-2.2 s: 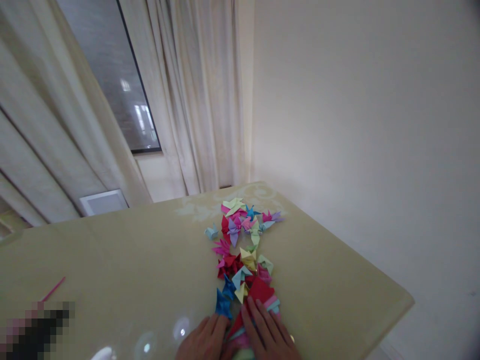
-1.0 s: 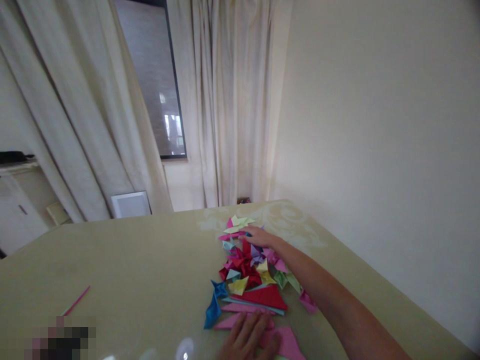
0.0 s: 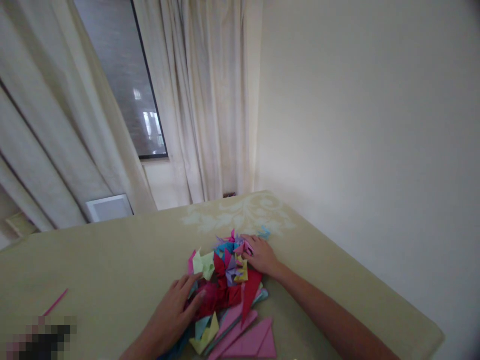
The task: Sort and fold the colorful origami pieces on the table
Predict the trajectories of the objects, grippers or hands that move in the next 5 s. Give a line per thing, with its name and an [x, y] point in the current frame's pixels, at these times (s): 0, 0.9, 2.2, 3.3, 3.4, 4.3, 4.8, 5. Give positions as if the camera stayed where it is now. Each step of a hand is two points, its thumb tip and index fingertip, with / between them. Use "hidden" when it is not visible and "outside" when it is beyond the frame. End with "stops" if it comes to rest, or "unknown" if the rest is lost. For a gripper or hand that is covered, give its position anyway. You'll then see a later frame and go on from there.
pile of colorful origami pieces: [223, 290] [220, 275] [206, 265] [197, 269] [194, 278] [194, 286] stops
magenta paper pinwheel: hidden hidden [184, 269] [203, 283] [206, 289] [212, 292] stops
light green paper pinwheel: [204, 264] [179, 279] hidden hidden hidden [182, 323] stops
red paper airplane: [251, 288] [276, 255] [264, 240] stops
left hand: [201, 292]/[203, 276] [221, 280]/[223, 259] [174, 271]/[169, 257] unknown
right hand: [241, 254]/[239, 238] [248, 285]/[246, 252] [235, 236]/[240, 220] [226, 275]/[226, 245] [221, 262]/[222, 238] [212, 235]/[218, 241] [215, 222]/[221, 218] [211, 224]/[215, 218]

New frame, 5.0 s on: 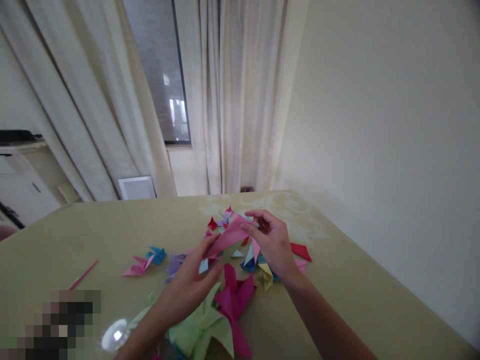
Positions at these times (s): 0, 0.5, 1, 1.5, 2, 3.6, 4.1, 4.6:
magenta paper pinwheel: [235, 300] [235, 300] [235, 300] [235, 300] [235, 300] [235, 300] [242, 313] [241, 314]
light green paper pinwheel: [201, 326] [201, 326] [201, 326] [201, 326] [201, 326] [201, 326] [206, 342] [214, 334]
lavender paper airplane: hidden hidden [212, 230] [194, 232] [202, 252] hidden [221, 268] [227, 268]
left hand: [218, 260]/[218, 236] [215, 248]/[217, 246] [198, 239]/[196, 241] [181, 243]/[179, 247] [187, 245]/[186, 240] unknown
right hand: [241, 224]/[244, 217] [241, 224]/[245, 220] [255, 216]/[257, 211] [246, 225]/[244, 223] [246, 227]/[244, 224] [257, 241]/[264, 231] [231, 259]/[230, 237] unknown

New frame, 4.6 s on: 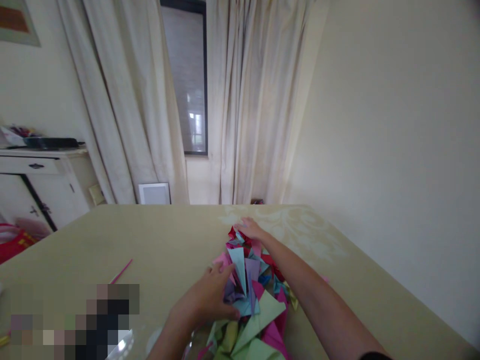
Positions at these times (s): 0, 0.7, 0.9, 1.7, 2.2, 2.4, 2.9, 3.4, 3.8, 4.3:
pile of colorful origami pieces: [246, 292] [245, 323] [249, 319] [236, 307] [240, 284] [244, 281] [223, 298] [218, 298] [216, 283] [211, 287]
light blue paper airplane: hidden hidden hidden hidden hidden hidden hidden hidden [256, 305] [263, 312]
light green paper pinwheel: [244, 342] outside outside hidden hidden hidden [237, 300] [239, 320] [248, 316] [263, 310]
lavender paper airplane: [252, 278] hidden hidden hidden hidden hidden hidden [205, 275] [205, 272] [203, 271]
left hand: [232, 320]/[234, 266] [233, 270]/[230, 256] [236, 307]/[233, 279] outside/[276, 345] [274, 290]/[271, 259] [244, 262]/[230, 239] [211, 322]/[210, 287] outside/[255, 311] [241, 282]/[243, 269] [254, 310]/[260, 297]

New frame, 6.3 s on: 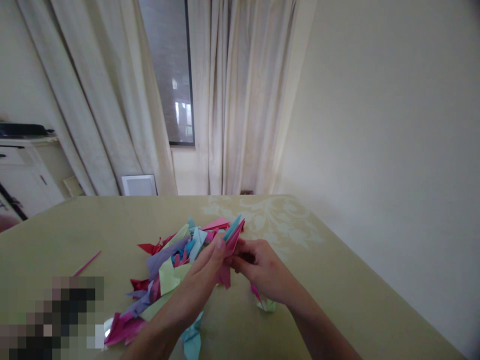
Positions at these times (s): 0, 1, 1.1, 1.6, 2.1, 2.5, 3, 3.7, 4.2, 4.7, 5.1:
pink paper airplane: [233, 243] [235, 256] [228, 261] [229, 242] [255, 228] [248, 240] [235, 276] [237, 244] [239, 227] [243, 248] [243, 246]
light blue paper airplane: [233, 229] [236, 250] [233, 253] [240, 233] [266, 219] [251, 238] [232, 263] hidden hidden hidden hidden
light blue paper airplane: hidden hidden hidden [200, 240] [200, 240] [198, 240] [203, 227] [218, 230] [247, 242] [263, 255] [257, 258]
right hand: [222, 258]/[224, 272] [244, 244]/[246, 238] [243, 245]/[246, 239] [256, 237]/[259, 238] [285, 222]/[289, 224] [263, 231]/[266, 232] [249, 246]/[253, 249] [225, 261]/[223, 269] [244, 238]/[245, 235] [249, 243]/[249, 229] [246, 254]/[238, 230]

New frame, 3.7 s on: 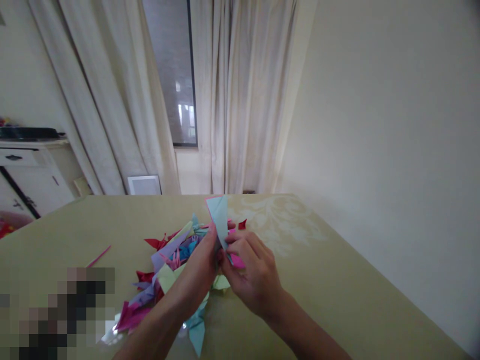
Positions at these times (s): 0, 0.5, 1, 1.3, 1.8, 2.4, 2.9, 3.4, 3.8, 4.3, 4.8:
pink paper airplane: [238, 235] [239, 220] [243, 239] [243, 237] [241, 235] [240, 233] [266, 248] outside stops
light blue paper airplane: hidden hidden hidden hidden hidden [243, 228] [266, 245] outside stops
light blue paper airplane: [219, 217] [245, 228] [259, 239] [254, 243] [250, 249] [264, 230] [295, 249] outside outside stops
small yellow origami piece: [270, 273] [270, 273] [270, 273] [270, 273] [270, 273] [270, 273] [270, 273] [270, 273] [268, 274] [291, 270] [299, 271]
small light green origami piece: [269, 295] [269, 295] [269, 295] [269, 295] [269, 295] [269, 295] [269, 295] [253, 294] [243, 293] [277, 289] [281, 298]
magenta paper crane: [258, 278] [258, 278] [258, 278] [258, 278] [258, 278] [258, 278] [258, 278] [250, 279] [244, 280] [238, 281] [236, 282]
left hand: [220, 221]/[234, 232] [232, 237]/[239, 256] [240, 249]/[248, 263] [237, 253]/[245, 269] [233, 246]/[239, 275] [224, 233]/[220, 257] [235, 249]/[235, 264] [250, 293]/[260, 288] [230, 298]/[245, 286] [279, 301]/[278, 289] [252, 252]/[255, 252]
right hand: [227, 252]/[224, 259] [244, 230]/[245, 228] [248, 234]/[249, 222] [245, 242]/[238, 222] [247, 247]/[251, 254] [265, 229]/[269, 235] [301, 245]/[301, 246] [295, 341]/[286, 320] [263, 281]/[258, 263] [288, 264]/[286, 265] [292, 263]/[293, 267]

